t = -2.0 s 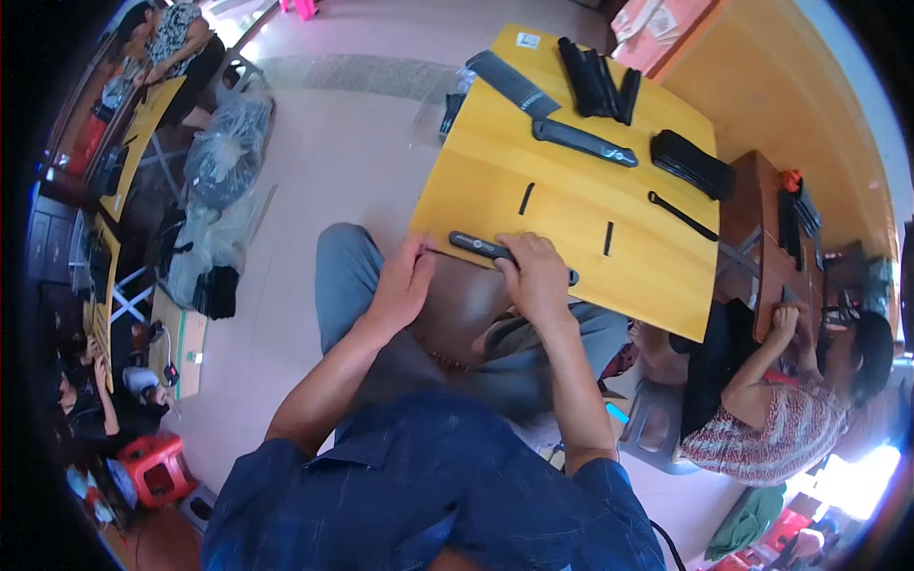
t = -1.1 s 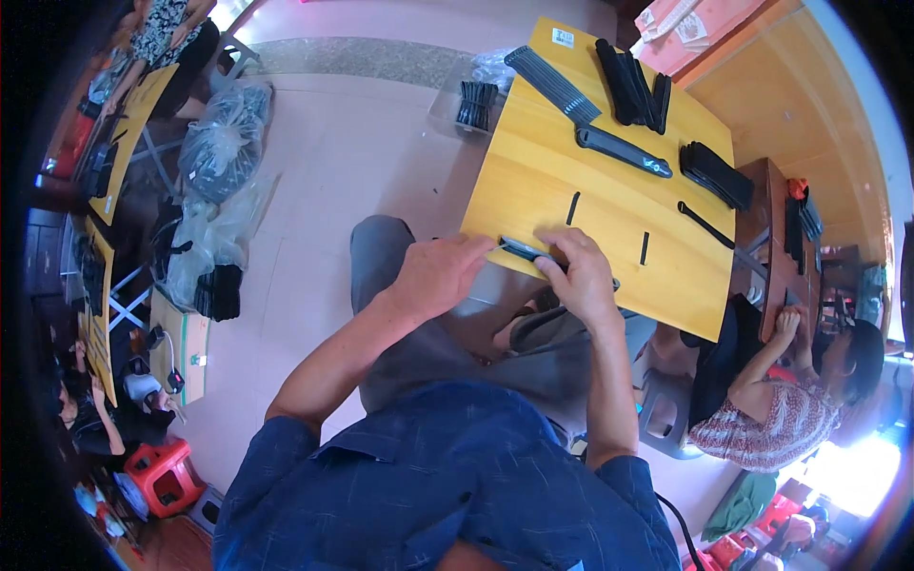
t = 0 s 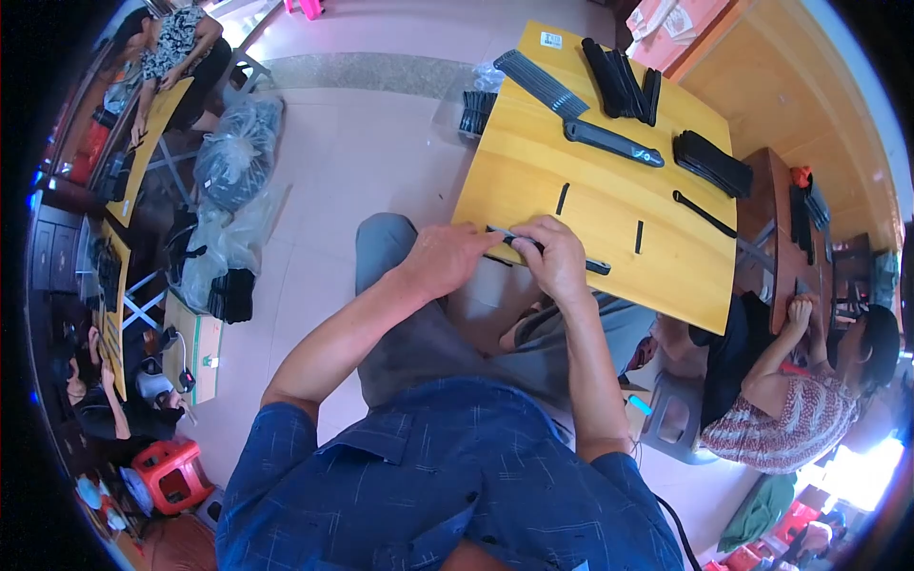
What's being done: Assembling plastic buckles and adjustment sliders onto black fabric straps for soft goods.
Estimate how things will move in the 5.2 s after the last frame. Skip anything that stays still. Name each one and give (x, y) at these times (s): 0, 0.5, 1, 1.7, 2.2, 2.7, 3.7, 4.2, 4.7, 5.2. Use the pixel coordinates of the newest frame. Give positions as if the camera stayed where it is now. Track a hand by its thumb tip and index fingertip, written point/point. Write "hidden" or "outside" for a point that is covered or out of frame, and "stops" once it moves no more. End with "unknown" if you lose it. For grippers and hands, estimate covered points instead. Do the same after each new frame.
left hand: (479, 249)/(497, 238) (481, 251)/(499, 239) (483, 248)/(502, 240) (487, 244)/(502, 239) (486, 243)/(502, 241) (495, 240)/(502, 215) (481, 236)/(486, 231) (484, 235)/(489, 235) (478, 229)/(494, 227) (475, 230)/(498, 229)

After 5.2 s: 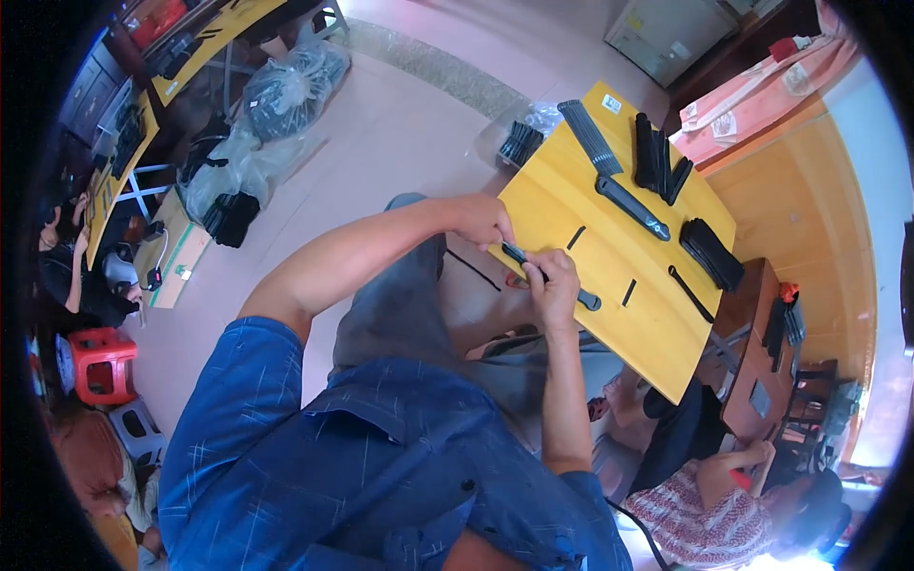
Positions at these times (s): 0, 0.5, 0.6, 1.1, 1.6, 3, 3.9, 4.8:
gray strap with white logo: (546, 274) (550, 272) (549, 272) (551, 275) (551, 273) hidden (480, 292) (488, 314)
black strap with ring buckle: hidden hidden hidden hidden hidden (502, 381) (688, 323) (679, 317)
left hand: (491, 239)/(510, 246) (494, 243)/(509, 248) (498, 238)/(506, 244) (499, 246)/(498, 248) (507, 249)/(490, 251) (506, 314)/(483, 322) (417, 251)/(409, 272) (441, 271)/(431, 288)
right hand: (527, 265)/(529, 257) (515, 262)/(523, 254) (515, 261)/(523, 253) (519, 258)/(524, 256) (523, 250)/(525, 253) (508, 325)/(517, 336) (719, 346)/(704, 345) (662, 307)/(671, 308)

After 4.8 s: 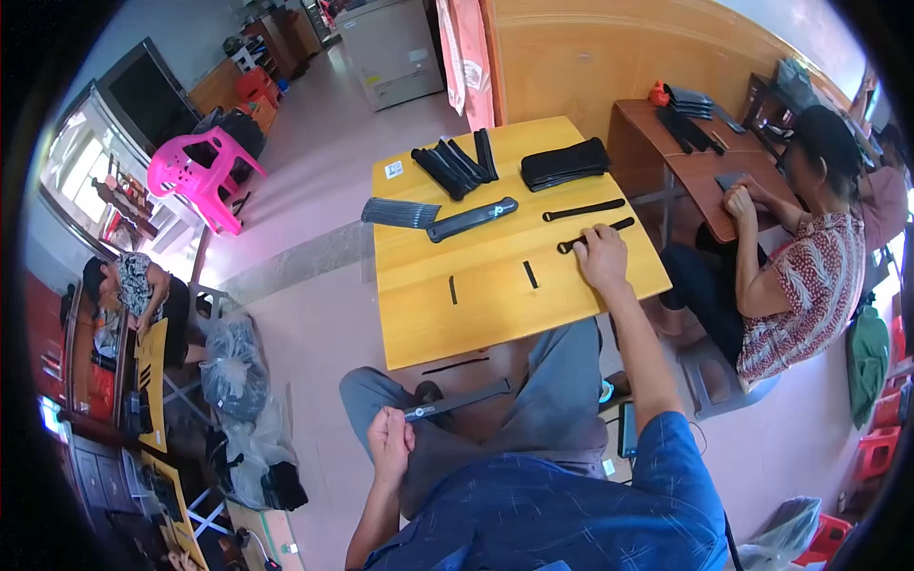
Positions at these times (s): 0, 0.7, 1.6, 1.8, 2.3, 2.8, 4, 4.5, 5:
gray strap with white logo: (456, 401) (453, 403) (426, 426) (432, 411) (453, 362) (465, 338) (470, 339) stops
small yellow-handled pick tool: hidden hidden hidden hidden (420, 415) (413, 365) hidden hidden hidden
left hand: (395, 409)/(403, 424) (394, 411)/(401, 426) (408, 423)/(413, 435) (400, 419)/(409, 431) (404, 366)/(417, 384) (413, 372)/(414, 372) (430, 369)/(431, 363) (433, 368)/(435, 359) (437, 363)/(425, 359)
right hand: (578, 244)/(586, 235) (577, 219)/(584, 204) outside outside (441, 377)/(434, 360) (452, 342)/(449, 337) stops

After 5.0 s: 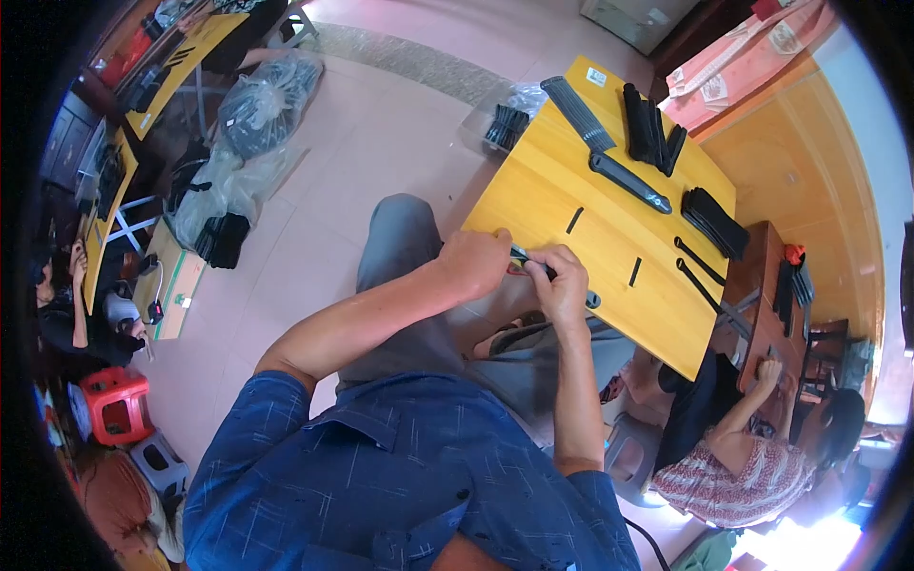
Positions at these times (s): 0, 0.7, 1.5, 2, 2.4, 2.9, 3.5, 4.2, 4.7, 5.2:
left hand: (502, 261)/(494, 247) (507, 257)/(493, 244) (493, 243)/(500, 238) (493, 243)/(502, 240) (494, 242)/(500, 241) (489, 243)/(501, 238) (489, 242)/(500, 240) (480, 240)/(495, 241) stops
right hand: (529, 264)/(533, 258) (531, 265)/(533, 260) (532, 266)/(533, 260) (523, 258)/(526, 252) (517, 246)/(520, 246) (519, 245)/(520, 244) stops

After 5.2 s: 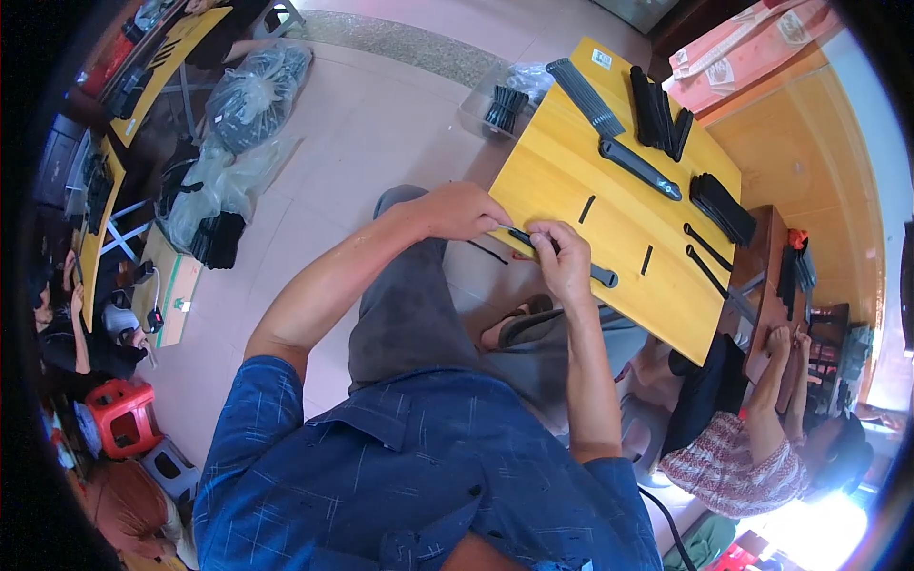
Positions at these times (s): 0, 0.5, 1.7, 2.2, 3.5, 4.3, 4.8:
gray strap with white logo: (560, 253) (558, 253) (556, 255) (559, 257) (546, 262) (569, 274) (598, 274)
small yellow-handled pick tool: hidden hidden hidden hidden (515, 264) (534, 255) (531, 236)
left hand: (491, 227)/(505, 226) (494, 227)/(506, 226) (491, 229)/(509, 228) (493, 219)/(510, 211) (540, 272)/(546, 256) (558, 277)/(572, 264) (557, 252)/(562, 230)
right hand: (535, 236)/(534, 230) (535, 237)/(534, 231) (530, 244)/(527, 234) (531, 245)/(528, 238) (557, 277)/(560, 271) (576, 281)/(575, 276) (577, 266)/(592, 256)

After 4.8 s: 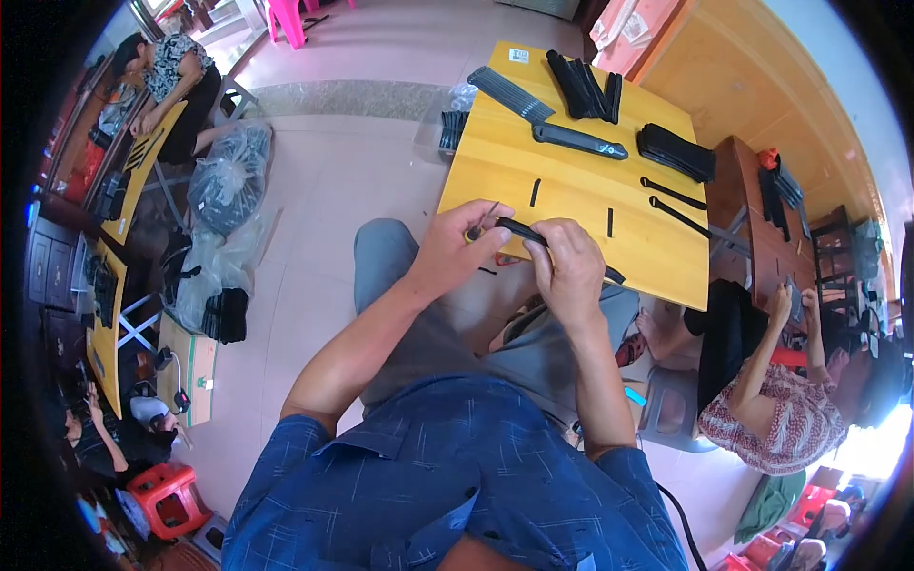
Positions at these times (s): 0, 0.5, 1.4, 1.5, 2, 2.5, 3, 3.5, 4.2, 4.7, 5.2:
gray strap with white logo: (550, 244) (530, 230) (560, 244) (558, 246) (557, 252) (557, 251) (557, 251) (557, 250) (556, 252) (555, 252) (568, 252)
small yellow-handled pick tool: (477, 228) (441, 222) (477, 262) (478, 256) hidden hidden hidden hidden hidden hidden (463, 194)
left hand: (504, 235)/(506, 215) (464, 217)/(467, 209) (475, 281)/(480, 268) (472, 270)/(479, 256) (495, 255)/(503, 244) (500, 260)/(509, 248) (502, 259)/(513, 248) (499, 260)/(514, 248) (502, 257)/(510, 249) (489, 254)/(495, 248) (443, 216)/(453, 207)
right hand: (529, 244)/(538, 229) (564, 253)/(574, 234) (545, 241)/(544, 223) (540, 241)/(539, 226) (536, 247)/(533, 241) (538, 245)/(534, 239) (538, 246)/(535, 240) (536, 247)/(534, 241) (535, 250)/(534, 243) (535, 249)/(534, 243) (550, 251)/(548, 247)

